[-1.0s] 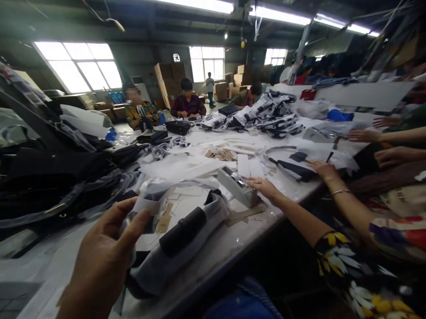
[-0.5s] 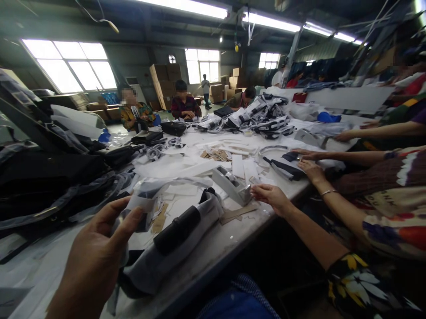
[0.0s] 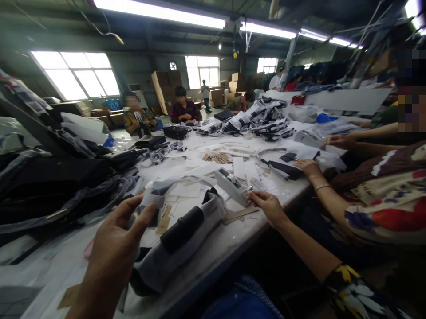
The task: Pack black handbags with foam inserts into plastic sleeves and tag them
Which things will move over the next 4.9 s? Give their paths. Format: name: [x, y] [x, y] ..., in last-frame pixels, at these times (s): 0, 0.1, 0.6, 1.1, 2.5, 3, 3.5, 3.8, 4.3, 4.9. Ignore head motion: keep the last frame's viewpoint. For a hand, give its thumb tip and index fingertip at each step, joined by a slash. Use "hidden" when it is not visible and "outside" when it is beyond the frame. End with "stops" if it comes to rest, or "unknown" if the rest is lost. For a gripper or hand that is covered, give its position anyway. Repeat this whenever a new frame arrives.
black handbag with white foam wrap: hidden [182, 239] [174, 247] [175, 246] [180, 229] [174, 233] stops
piece of clear tape: [248, 195] [234, 198] [165, 207] [170, 202] hidden hidden hidden hidden hidden hidden
right hand: [248, 193]/[248, 195] [237, 198]/[235, 198] [165, 208]/[173, 215] [164, 204]/[173, 217] unknown

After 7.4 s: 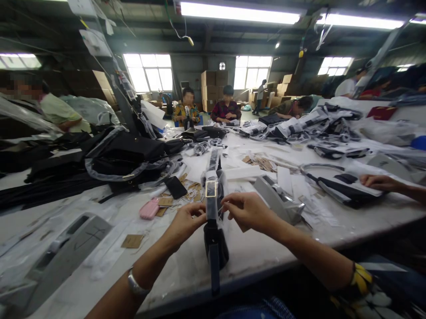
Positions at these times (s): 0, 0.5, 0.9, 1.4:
brown cardboard tag with string: [223, 211] [220, 218] [221, 230] [203, 222]
left hand: [214, 214]/[214, 212] [200, 213]/[203, 219] [192, 226]/[193, 218] [205, 222]/[202, 210]
right hand: [225, 205]/[220, 207] [227, 223]/[219, 213] [236, 229]/[237, 229] [210, 225]/[203, 210]

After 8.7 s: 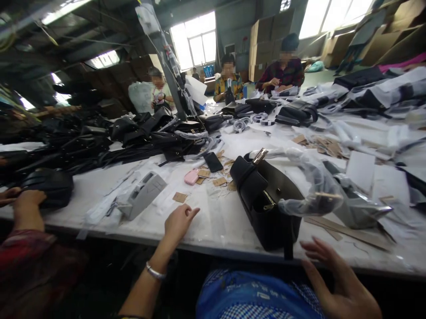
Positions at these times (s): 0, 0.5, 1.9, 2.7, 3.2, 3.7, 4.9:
black handbag with plastic-wrapped handle: [268, 202] [268, 202] [261, 198] [259, 196] [261, 192] [261, 186] [261, 193]
clear plastic strap sleeve: [200, 217] [219, 238] [232, 269] [241, 269] [257, 248] [263, 234] [258, 240]
left hand: [198, 206]/[193, 211] [214, 235]/[211, 242] [238, 261]/[236, 254] [247, 267]/[246, 258] [256, 232]/[258, 229] [259, 212]/[258, 207] [253, 238]/[257, 230]
right hand: [297, 259]/[305, 237] [234, 246]/[231, 227] [256, 247]/[252, 245] [251, 241]/[247, 239] [272, 228]/[263, 229] [263, 212]/[262, 221] [263, 210]/[266, 228]

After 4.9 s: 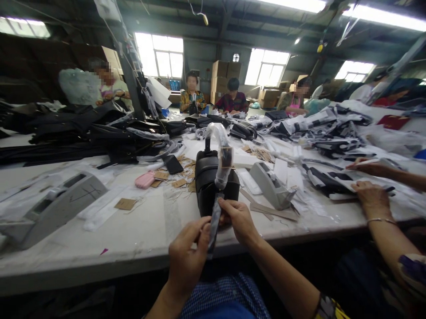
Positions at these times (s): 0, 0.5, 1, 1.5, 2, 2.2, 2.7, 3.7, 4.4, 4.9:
black handbag with plastic-wrapped handle: [216, 182] [217, 183] [212, 192] [208, 191] [209, 190] [209, 188] [208, 187] [202, 188] [204, 185] [211, 188]
clear plastic strap sleeve: [214, 226] [213, 210] [206, 212] [204, 212] [205, 214] [205, 215] [205, 217] [201, 217] [206, 214] [211, 213]
piece of clear tape: hidden hidden hidden [293, 192] [263, 210] [219, 213] [208, 213] hidden hidden hidden
left hand: [209, 225]/[213, 218] [221, 212]/[217, 212] [212, 217]/[207, 218] [211, 221]/[204, 221] [210, 220]/[206, 220] [209, 220]/[210, 220] [207, 220]/[209, 224] [205, 219]/[206, 233] [209, 217]/[211, 233] [212, 218]/[215, 232]

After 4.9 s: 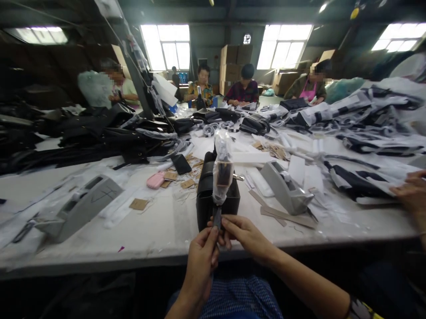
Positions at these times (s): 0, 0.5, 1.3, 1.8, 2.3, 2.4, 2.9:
black handbag with plastic-wrapped handle: [218, 195] [217, 202] [219, 217] [220, 214] stops
clear plastic strap sleeve: [217, 222] [218, 252] hidden hidden hidden hidden hidden
clear plastic strap sleeve: hidden hidden hidden hidden [158, 184] [151, 184] [159, 285]
left hand: [219, 228]/[222, 241] [200, 225]/[210, 231] [209, 252]/[197, 232] [179, 227]/[184, 227] [166, 179]/[165, 177] [157, 170]/[157, 169] [176, 247]/[174, 223]
right hand: [222, 220]/[213, 225] [211, 96]/[207, 125] [226, 202]/[227, 208] [202, 253]/[201, 256] [201, 254]/[212, 271] [201, 254]/[210, 270] [198, 259]/[202, 272]

